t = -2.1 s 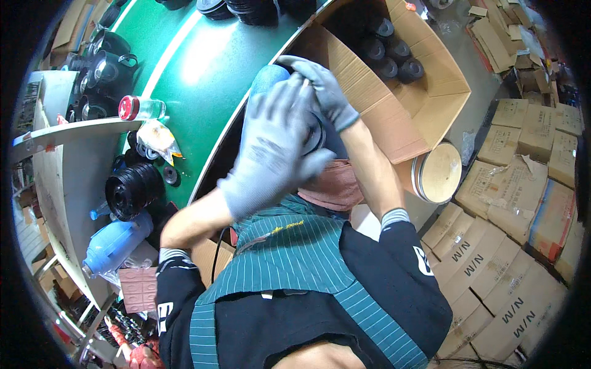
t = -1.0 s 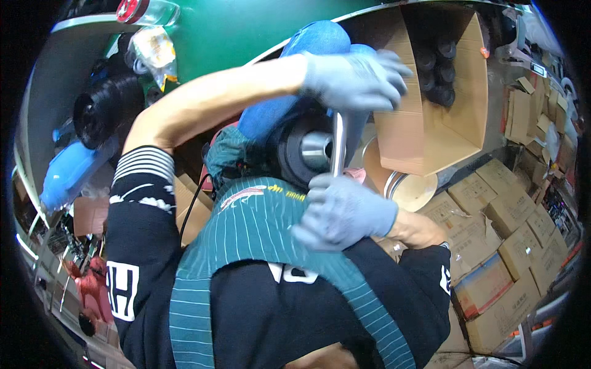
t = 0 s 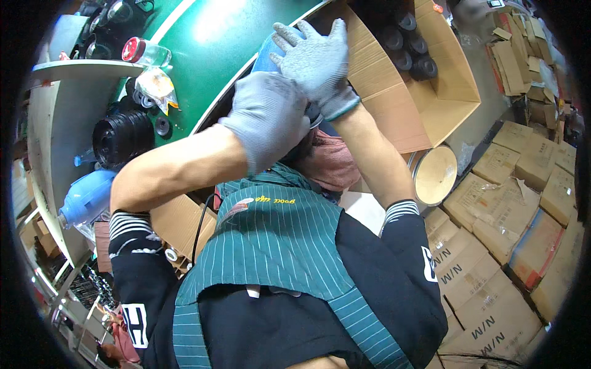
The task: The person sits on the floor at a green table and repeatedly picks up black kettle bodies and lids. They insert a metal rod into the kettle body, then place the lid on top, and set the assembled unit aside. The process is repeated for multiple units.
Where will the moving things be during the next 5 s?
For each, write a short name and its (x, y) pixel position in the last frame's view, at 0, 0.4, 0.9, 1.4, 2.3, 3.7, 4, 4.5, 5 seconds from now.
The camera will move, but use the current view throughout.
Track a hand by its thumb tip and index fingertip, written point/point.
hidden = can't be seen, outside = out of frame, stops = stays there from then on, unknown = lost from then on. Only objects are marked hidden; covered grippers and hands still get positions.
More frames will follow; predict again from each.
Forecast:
metal T-handle wrench: (301, 83) (293, 89) (272, 105) (221, 40) (208, 45) stops
black kettle body: (297, 152) (297, 152) (297, 152) (287, 140) outside outside stops
black kettle body: hidden hidden hidden (129, 7) (129, 7) outside (215, 53) (207, 95) (211, 100)
round black lid: (312, 118) (305, 110) (272, 127) (292, 104) hidden hidden hidden hidden hidden
left hand: (301, 115)/(280, 106) (305, 99)/(277, 97) (264, 101)/(258, 94) (219, 55)/(209, 60) outside (132, 6)/outside (143, 75)/(136, 48) (203, 105)/(193, 84) (203, 106)/(196, 89)
right hand: (345, 22)/(294, 19) (273, 66)/(263, 50) (286, 85)/(295, 76) (293, 134)/(312, 86) (298, 26)/(273, 20) (205, 14)/outside (213, 71)/(205, 45) (221, 94)/(212, 67) outside

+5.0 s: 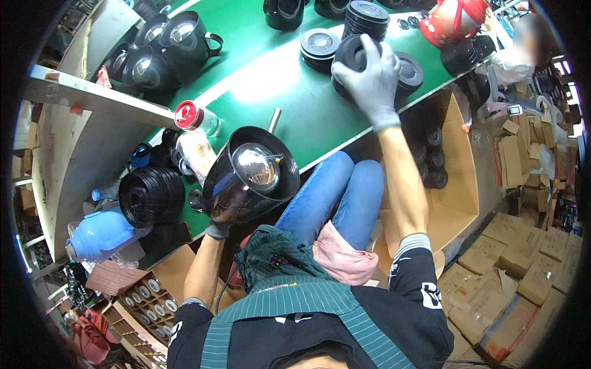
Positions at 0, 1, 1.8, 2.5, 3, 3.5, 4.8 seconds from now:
metal T-handle wrench: (274, 123) (274, 123) (274, 123) (274, 123) (274, 123) (354, 211) (366, 244)
black kettle body: (248, 177) (288, 201) (297, 211) (299, 218) (341, 236) (319, 240) (319, 240)
round black lid: (356, 55) (342, 209) (350, 225) (363, 260) (362, 226) (338, 234) (336, 235)
left hand: (246, 194)/(243, 173) (252, 221)/(260, 201) (261, 223)/(271, 205) (271, 219)/(275, 197) (296, 221)/(308, 201) (328, 214)/(344, 192) (407, 238)/(393, 230)
right hand: (333, 75)/(358, 42) (346, 200)/(329, 181) (357, 209)/(340, 182) (364, 283)/(377, 212) (360, 242)/(364, 207) (415, 217)/(383, 181) (304, 293)/(300, 279)

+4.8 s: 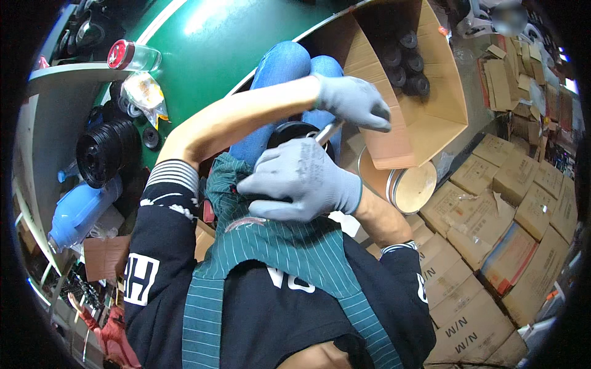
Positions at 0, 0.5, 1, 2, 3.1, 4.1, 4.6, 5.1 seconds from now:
metal T-handle wrench: (325, 134) (239, 63) (199, 54) stops
black kettle body: (282, 143) (285, 174) (319, 99) outside stops
black kettle body: hidden hidden outside outside (254, 101) (219, 114) (228, 114) (234, 123)
round black lid: (295, 136) (294, 143) (383, 88) hidden hidden hidden hidden hidden
round black lid: outside outside outside outside outside outside (274, 99) (294, 118)
left hand: (384, 133)/(367, 127) (195, 45)/(214, 62) (204, 79)/(188, 70) outside (180, 116)/(173, 93) (205, 120)/(216, 104) (202, 116)/(220, 103) (197, 112)/(215, 103)
right hand: (256, 207)/(248, 189) (287, 181)/(313, 131) (373, 132)/(378, 80) (288, 54)/(258, 61) (279, 139)/(295, 118) outside (271, 143)/(266, 66) (292, 171)/(290, 79)

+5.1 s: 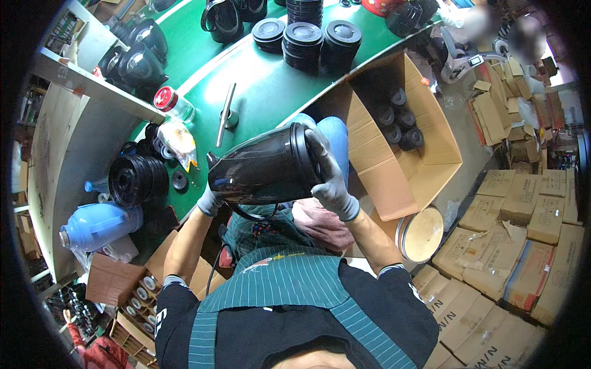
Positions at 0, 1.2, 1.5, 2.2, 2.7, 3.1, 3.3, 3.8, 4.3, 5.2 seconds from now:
metal T-handle wrench: (226, 115) (226, 115) (226, 115) (226, 115) (226, 115) (301, 130) (324, 161) (312, 158) (309, 177) (323, 170)
black kettle body: (259, 169) (272, 165) (262, 163) (275, 173) (319, 191) (292, 218) stops
round black lid: (307, 159) (325, 154) (312, 155) (336, 166) (331, 163) (310, 176) (314, 182) (291, 186) (305, 195) (294, 195)
left hand: (224, 163)/(239, 158) (229, 167)/(235, 144) (209, 155)/(234, 149) (234, 158)/(243, 149) (258, 162)/(259, 138) (286, 142)/(290, 124) (307, 171)/(318, 148) (359, 218)/(359, 167) (300, 134)/(310, 121) (368, 155)/(376, 153)
right hand: (308, 195)/(303, 131) (328, 150)/(315, 120) (323, 174)/(320, 131) (340, 159)/(324, 127) (332, 185)/(326, 149) (380, 145)/(344, 123) (371, 139)/(343, 123) (303, 137)/(283, 136) (359, 202)/(341, 206) (273, 229)/(296, 220)

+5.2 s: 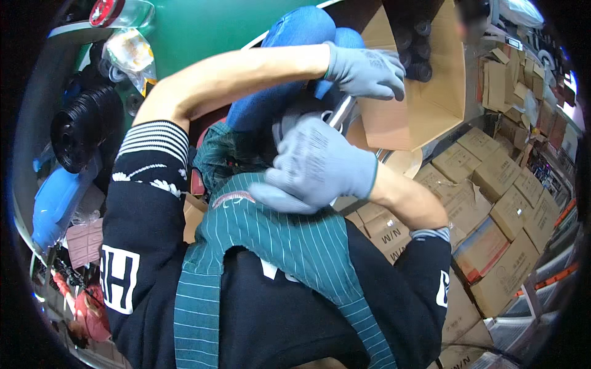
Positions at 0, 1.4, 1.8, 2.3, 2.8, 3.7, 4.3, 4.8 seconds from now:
metal T-handle wrench: (340, 113) (294, 93) (302, 100) (213, 12) (203, 15) stops
black kettle body: (263, 148) (263, 148) (263, 148) (289, 141) (328, 107) hidden hidden hidden
round black lid: (288, 127) (294, 112) (289, 116) (300, 103) (383, 106) hidden hidden hidden
left hand: (391, 96)/(399, 94) (313, 103)/(278, 101) (292, 93)/(284, 85) (211, 33)/(196, 42) (211, 84)/(193, 50) unknown
right hand: (266, 193)/(296, 180) (297, 63)/(297, 65) (321, 84)/(327, 90) (295, 149)/(326, 96) (357, 146)/(392, 107) (357, 49)/(320, 33) (359, 52)/(319, 35) (327, 46)/(301, 30)

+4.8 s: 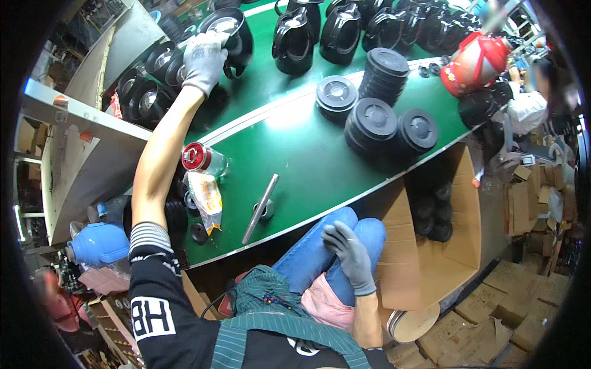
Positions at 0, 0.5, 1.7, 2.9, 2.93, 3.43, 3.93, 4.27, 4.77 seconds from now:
black kettle body: (226, 42) (286, 233) (250, 221) (261, 276) (262, 276) (288, 273) (300, 285) (300, 284) (296, 294)
round black lid: (376, 118) (376, 118) (371, 118) (305, 298) (306, 299) (346, 280) (354, 285) (360, 282) (355, 289)
left hand: (223, 51)/(224, 40) (274, 263)/(278, 258) (258, 237)/(258, 214) (254, 252)/(267, 234) (256, 252)/(270, 235) (209, 233)/(254, 221) (263, 254)/(271, 239) (252, 255)/(272, 242) (260, 269)/(269, 247)
right hand: (349, 243)/(334, 224) (290, 261)/(294, 248) (347, 134)/(378, 98) (294, 331)/(296, 314) (294, 331)/(299, 311) (318, 323)/(360, 261) (360, 307)/(366, 261) (342, 314)/(368, 274) (359, 316)/(362, 262)

